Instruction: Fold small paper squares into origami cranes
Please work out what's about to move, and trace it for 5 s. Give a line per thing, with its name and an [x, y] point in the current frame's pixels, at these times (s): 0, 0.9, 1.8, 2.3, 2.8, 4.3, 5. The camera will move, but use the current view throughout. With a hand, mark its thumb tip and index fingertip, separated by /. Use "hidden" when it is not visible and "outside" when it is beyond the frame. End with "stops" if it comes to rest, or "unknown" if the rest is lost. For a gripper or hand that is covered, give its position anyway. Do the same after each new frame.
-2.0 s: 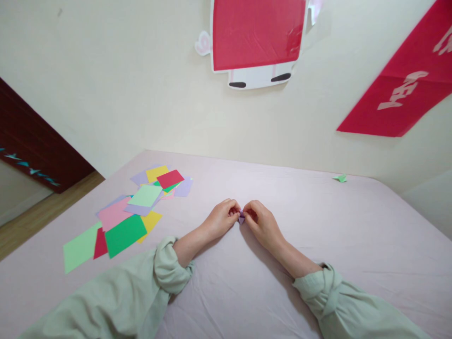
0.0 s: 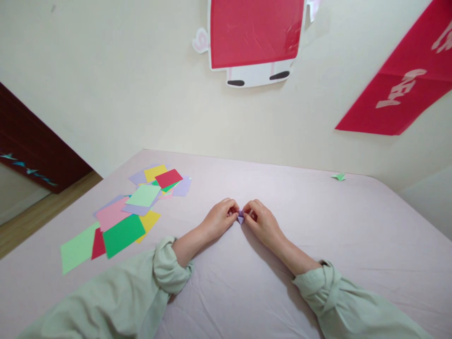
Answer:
purple origami crane: [241, 218] [240, 215] [240, 216] [239, 214] [239, 214] [348, 180] [347, 180]
right hand: [247, 215]/[245, 216] [250, 212]/[247, 212] [249, 216]/[245, 216] [249, 214]/[246, 215] [247, 213]/[245, 214] [351, 183]/[349, 184] [348, 187]/[349, 185]

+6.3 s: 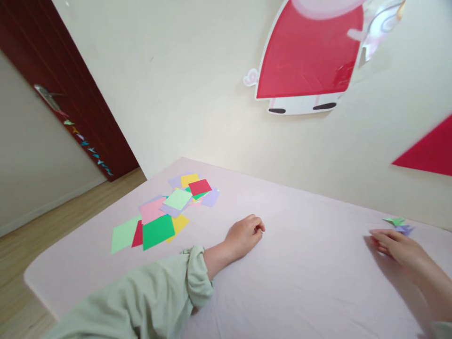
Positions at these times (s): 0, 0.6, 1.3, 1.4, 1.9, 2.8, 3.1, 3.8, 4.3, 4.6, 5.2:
small red paper square: [200, 187] [200, 187] [201, 187] [201, 187] [225, 183] [272, 243] [272, 242] [272, 249] stops
left hand: [257, 232]/[264, 234] [254, 228]/[261, 228] [199, 196]/[198, 186] [200, 196]/[198, 187] [218, 191]/[225, 189] [261, 241]/[259, 245] [260, 239]/[258, 245] [263, 244]/[264, 240] stops
right hand: [359, 230]/[361, 234] [261, 255]/[258, 260] [262, 251]/[260, 257] [263, 252]/[260, 257] [270, 244]/[267, 245] [284, 245]/[288, 255] [282, 244]/[287, 253] [282, 251]/[286, 258] stops

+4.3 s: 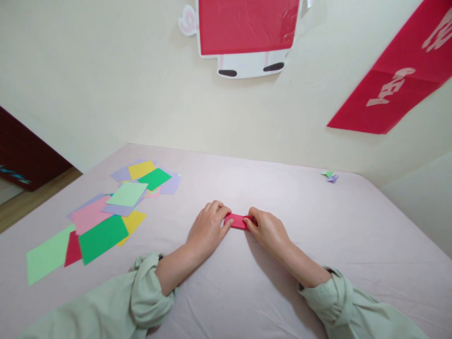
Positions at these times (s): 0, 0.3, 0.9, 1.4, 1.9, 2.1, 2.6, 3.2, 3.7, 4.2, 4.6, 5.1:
left hand: [231, 220]/[232, 216] [231, 220]/[231, 216] [231, 221]/[231, 216] [231, 221]/[231, 216] [231, 221]/[231, 215] [235, 228]/[238, 218] [242, 247]/[244, 228] [241, 247]/[245, 230] [242, 247]/[245, 232] [235, 247]/[239, 232] [227, 244]/[231, 233] [225, 238]/[227, 227]
right hand: [248, 220]/[250, 225] [248, 220]/[251, 225] [248, 219]/[251, 225] [248, 219]/[251, 225] [248, 219]/[251, 224] [248, 219]/[250, 225] [250, 219]/[250, 222] [253, 217]/[252, 220] [253, 232]/[246, 233] [252, 241]/[242, 233] [254, 240]/[246, 237] [266, 240]/[252, 227]

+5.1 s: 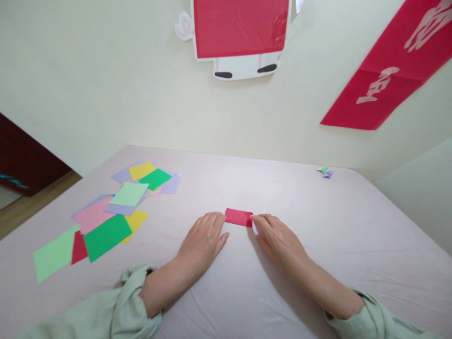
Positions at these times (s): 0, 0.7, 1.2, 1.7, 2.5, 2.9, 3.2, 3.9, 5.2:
small red paper square: [239, 218] [242, 218] [243, 217] [242, 217] [241, 217] [242, 217] [239, 216] [245, 203] [241, 203]
left hand: [225, 232]/[227, 222] [238, 222]/[239, 217] [239, 225]/[239, 215] [240, 225]/[240, 215] [239, 223]/[240, 214] [240, 228]/[242, 213] [236, 224]/[242, 211] [243, 202]/[244, 209] [241, 210]/[236, 209]
right hand: [264, 233]/[250, 221] [250, 222]/[245, 217] [251, 221]/[243, 216] [251, 220]/[244, 217] [252, 220]/[242, 215] [252, 221]/[244, 217] [248, 215]/[243, 212] [248, 199]/[253, 206] [244, 201]/[247, 210]

